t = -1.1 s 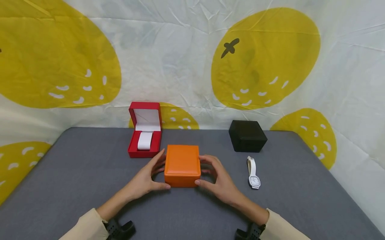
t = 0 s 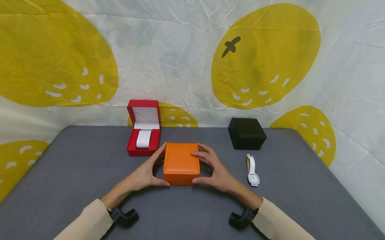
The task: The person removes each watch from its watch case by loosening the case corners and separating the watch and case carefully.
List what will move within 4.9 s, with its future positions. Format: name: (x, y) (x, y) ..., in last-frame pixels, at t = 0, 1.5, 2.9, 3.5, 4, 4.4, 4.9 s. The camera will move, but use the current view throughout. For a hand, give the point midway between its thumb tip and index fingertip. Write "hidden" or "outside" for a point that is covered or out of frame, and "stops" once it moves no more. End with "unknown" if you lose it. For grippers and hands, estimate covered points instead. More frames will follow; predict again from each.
right hand: (197, 168) (196, 170) (196, 158) (196, 152) (197, 147) (197, 143) (198, 138)

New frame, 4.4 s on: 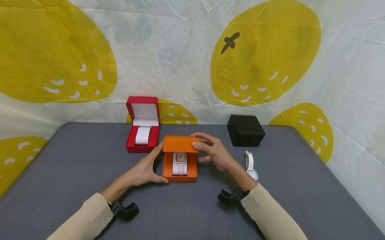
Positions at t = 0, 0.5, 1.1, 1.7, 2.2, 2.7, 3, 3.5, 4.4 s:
orange watch box: (180, 159) (180, 158) (181, 156) (181, 155) (181, 154) (181, 152) stops
right hand: (196, 140) (197, 135) (198, 132) (198, 130) (199, 129) (199, 125) (199, 124) (197, 122) (202, 130)

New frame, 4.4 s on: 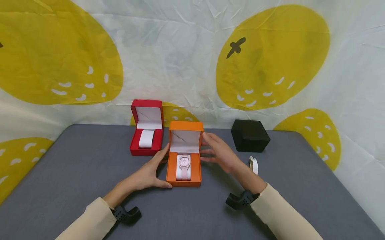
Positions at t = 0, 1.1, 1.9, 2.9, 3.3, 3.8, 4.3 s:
left hand: (174, 165) (174, 166) (181, 166) (183, 167) stops
right hand: (206, 134) (203, 170) (200, 177) stops

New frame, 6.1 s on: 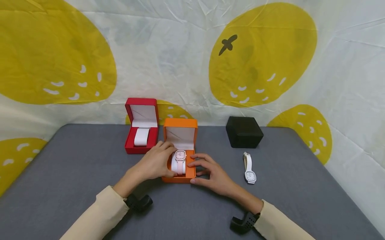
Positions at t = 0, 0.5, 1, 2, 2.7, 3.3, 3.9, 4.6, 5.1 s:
pink wristwatch: (180, 158) (180, 157) (181, 155) (184, 154) (203, 157) (220, 163) (225, 163) (229, 170) (228, 172)
white watch cushion: (178, 163) (178, 161) (178, 160) (182, 158) (200, 161) (216, 167) (221, 167) (225, 174) (224, 176)
left hand: (181, 163) (180, 162) (180, 159) (185, 159) (201, 161) (214, 166) (220, 166) (223, 174) (223, 176)
right hand: (193, 175) (194, 175) (194, 175) (197, 167) (209, 159) (226, 167) (232, 166) (228, 174) (226, 175)

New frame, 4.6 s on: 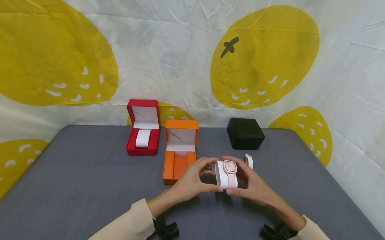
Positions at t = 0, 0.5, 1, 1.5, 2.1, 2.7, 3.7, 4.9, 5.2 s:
pink wristwatch: (230, 171) (230, 172) (230, 174) (230, 174) (231, 174) (232, 174) (234, 175) (257, 160) (263, 155)
white watch cushion: (226, 175) (225, 177) (225, 178) (224, 178) (223, 178) (224, 178) (225, 179) (217, 170) (217, 169)
left hand: (225, 175) (224, 177) (224, 179) (223, 179) (222, 179) (223, 179) (223, 180) (214, 170) (213, 169)
right hand: (229, 175) (227, 176) (227, 177) (227, 178) (228, 178) (229, 178) (231, 178) (255, 163) (263, 158)

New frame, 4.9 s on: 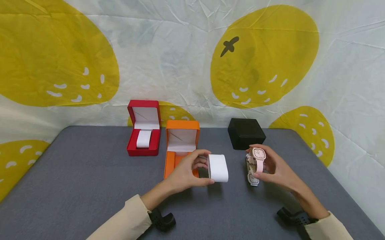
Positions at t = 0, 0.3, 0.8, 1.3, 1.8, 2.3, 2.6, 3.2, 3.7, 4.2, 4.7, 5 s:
pink wristwatch: (258, 158) (265, 154) (271, 153) (270, 155) (267, 160) (261, 169) (264, 171) (267, 172) stops
white watch cushion: (218, 168) (218, 167) (205, 162) (195, 160) (192, 159) (190, 158) (190, 157) (189, 155) (184, 153) (179, 151) (177, 153) (178, 155)
left hand: (216, 168) (215, 167) (203, 163) (193, 161) (190, 160) (189, 159) (188, 158) (187, 156) (183, 154) (177, 152) stops
right hand: (257, 161) (265, 156) (271, 156) (270, 158) (266, 162) (265, 170) (268, 169) (267, 166) (269, 158) (248, 160) (222, 164) (209, 168)

